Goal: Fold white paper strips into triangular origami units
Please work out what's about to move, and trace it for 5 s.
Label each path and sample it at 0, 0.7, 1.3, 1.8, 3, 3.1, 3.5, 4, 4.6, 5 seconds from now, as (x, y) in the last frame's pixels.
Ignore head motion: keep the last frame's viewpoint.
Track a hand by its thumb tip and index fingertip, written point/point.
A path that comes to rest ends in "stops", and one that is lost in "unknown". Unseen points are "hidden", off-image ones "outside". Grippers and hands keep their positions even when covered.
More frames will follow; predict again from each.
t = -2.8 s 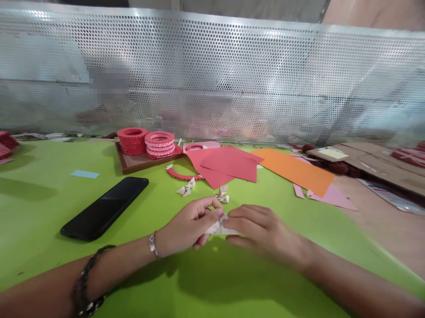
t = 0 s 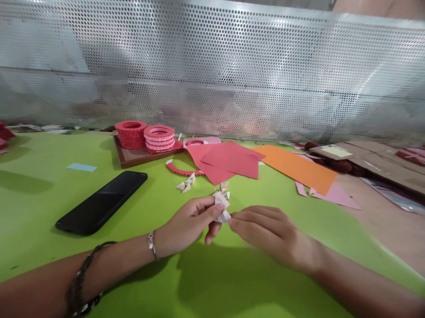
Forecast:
white paper origami unit: (222, 208) (230, 230) (226, 220) (227, 222) (227, 221) (227, 222) (227, 228) (227, 228) (228, 223) (228, 214)
left hand: (227, 206)/(221, 224) (237, 239)/(225, 248) (232, 224)/(225, 237) (229, 215)/(216, 245) (235, 215)/(222, 260) (234, 213)/(220, 265) (239, 220)/(225, 271) (234, 238)/(232, 269) (233, 229)/(231, 244) (231, 220)/(233, 235)
right hand: (242, 232)/(230, 232) (234, 231)/(229, 210) (235, 222)/(238, 223) (239, 236)/(236, 228) (241, 232)/(237, 236) (241, 238)/(235, 241) (238, 243)/(230, 242) (237, 223)/(238, 228) (236, 226)/(236, 227) (234, 219)/(236, 225)

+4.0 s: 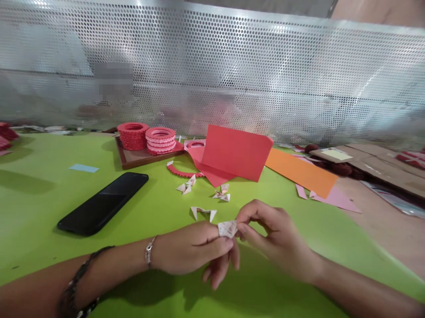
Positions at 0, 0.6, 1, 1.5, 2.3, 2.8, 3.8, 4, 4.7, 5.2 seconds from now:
white paper origami unit: (228, 230) (229, 225) (228, 216) (224, 220) (228, 222) (234, 225) (231, 227) (228, 228) (227, 227) (239, 200)
red paper sheet: (236, 153) (236, 153) (236, 153) (236, 153) (236, 153) (236, 153) (236, 153) (236, 153) (236, 153) (235, 168)
left hand: (234, 240)/(233, 271) (234, 231)/(231, 246) (232, 222)/(233, 236) (230, 225)/(227, 245) (234, 233)/(243, 250) (233, 233)/(229, 256) (230, 223)/(220, 245) (232, 220)/(218, 244) (179, 180)/(175, 185) (179, 175)/(179, 174)
right hand: (237, 224)/(239, 229) (236, 228)/(236, 229) (235, 220)/(236, 226) (236, 222)/(237, 233) (232, 236)/(234, 235) (233, 227)/(237, 232) (236, 227)/(236, 233) (237, 234)/(229, 231) (229, 224)/(228, 231) (241, 198)/(239, 204)

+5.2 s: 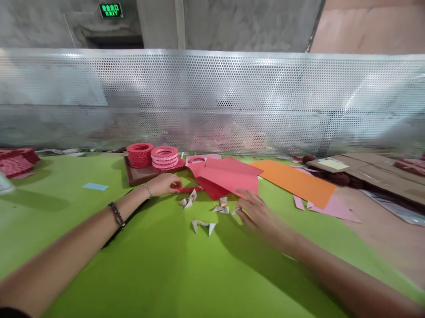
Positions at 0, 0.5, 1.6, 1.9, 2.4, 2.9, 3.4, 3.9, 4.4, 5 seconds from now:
white paper origami unit: (236, 212) (234, 215) (233, 223) (235, 220) (267, 213) (246, 237) (241, 246) (230, 246) (236, 246) (246, 247)
red, pink and white origami chain: (186, 189) (176, 170) (176, 187) (185, 184) (202, 205) (212, 234) (209, 239) (208, 245) (208, 241) (186, 210)
left hand: (181, 190)/(180, 189) (160, 171)/(162, 174) (171, 187)/(180, 179) (179, 181)/(176, 178) (199, 206)/(204, 204) (202, 233)/(217, 230) (210, 244)/(214, 239) (212, 242)/(206, 252) (209, 241)/(209, 244) (218, 249)/(212, 251)
right hand: (237, 210)/(237, 216) (235, 213)/(233, 218) (230, 223)/(226, 228) (229, 221)/(227, 225) (264, 211)/(263, 215) (241, 238)/(236, 238) (245, 247)/(232, 246) (243, 255)/(228, 254) (233, 253)/(222, 244) (236, 246)/(220, 233)

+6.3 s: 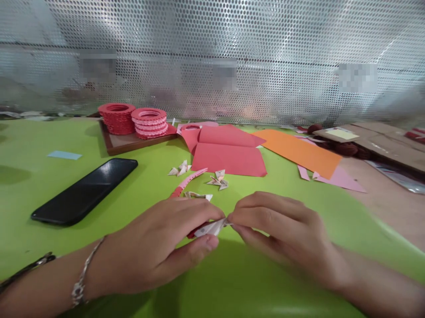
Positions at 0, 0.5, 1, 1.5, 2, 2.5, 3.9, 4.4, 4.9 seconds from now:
white paper origami unit: (230, 223) (226, 226) (228, 225) (223, 223) (227, 229) (220, 238) (215, 235) (200, 196) (216, 217)
red, pink and white origami chain: (177, 192) (172, 194) (172, 193) (168, 194) (166, 192) hidden (163, 181) (146, 166) (168, 178)
white folded paper triangle: (208, 197) (208, 197) (208, 197) (208, 197) (208, 197) (208, 197) (208, 197) (213, 206) (223, 210)
left hand: (213, 235)/(223, 226) (215, 237)/(219, 235) (216, 238)/(225, 233) (216, 236)/(220, 232) (214, 239)/(215, 235) unknown
right hand: (237, 227)/(234, 229) (241, 226)/(231, 232) (239, 225)/(235, 231) (247, 228)/(237, 240) (237, 237)/(224, 232) (247, 252)/(240, 260) (225, 228)/(221, 223) (215, 209)/(207, 211) (222, 217)/(221, 209)

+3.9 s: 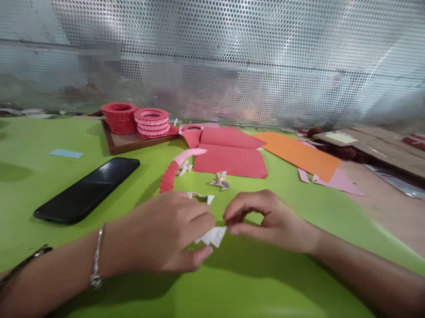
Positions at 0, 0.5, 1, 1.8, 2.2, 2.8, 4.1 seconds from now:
white paper origami unit: (218, 235) (203, 196) (219, 217) (219, 213) (219, 220) (218, 219) (213, 218)
red, pink and white origami chain: (168, 181) (152, 166) (173, 178) (175, 180) (174, 182) (173, 185) (172, 188)
white folded paper triangle: (210, 199) (215, 207) (227, 211) (237, 217) (233, 216) (230, 215) (224, 217)
left hand: (207, 239)/(197, 236) (200, 205)/(186, 201) (215, 218)/(207, 218) (212, 219)/(215, 213) (214, 226)/(215, 223) (217, 226)/(214, 224) (218, 224)/(217, 226)
right hand: (229, 228)/(225, 223) (217, 210)/(210, 211) (225, 217)/(225, 209) (244, 219)/(240, 222) (241, 224)/(237, 226) (247, 226)/(236, 225) (257, 227)/(242, 235)

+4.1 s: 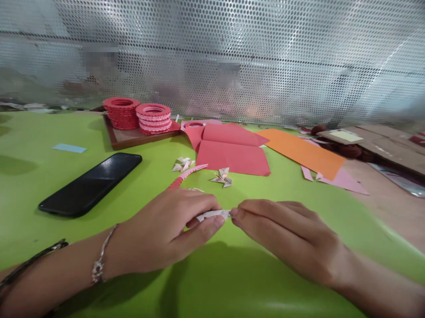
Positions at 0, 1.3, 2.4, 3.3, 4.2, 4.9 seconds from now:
white paper origami unit: (216, 214) (221, 235) hidden hidden hidden hidden
red, pink and white origami chain: (175, 184) (177, 182) (164, 170) (183, 180) (185, 181) (187, 178)
white folded paper triangle: (228, 213) (231, 234) (222, 201) (236, 210) (236, 225) (232, 210)
white folded paper triangle: (226, 182) (226, 182) (226, 182) (230, 226) (241, 217) (248, 210)
left hand: (221, 220)/(220, 223) (222, 245)/(208, 240) (211, 213)/(204, 207) (229, 237)/(225, 211) (226, 224)/(214, 227) (218, 218)/(223, 212)
right hand: (262, 224)/(245, 231) (237, 248)/(229, 234) (235, 188)/(224, 179) (223, 214)/(225, 205) (236, 223)/(227, 225) (251, 216)/(246, 213)

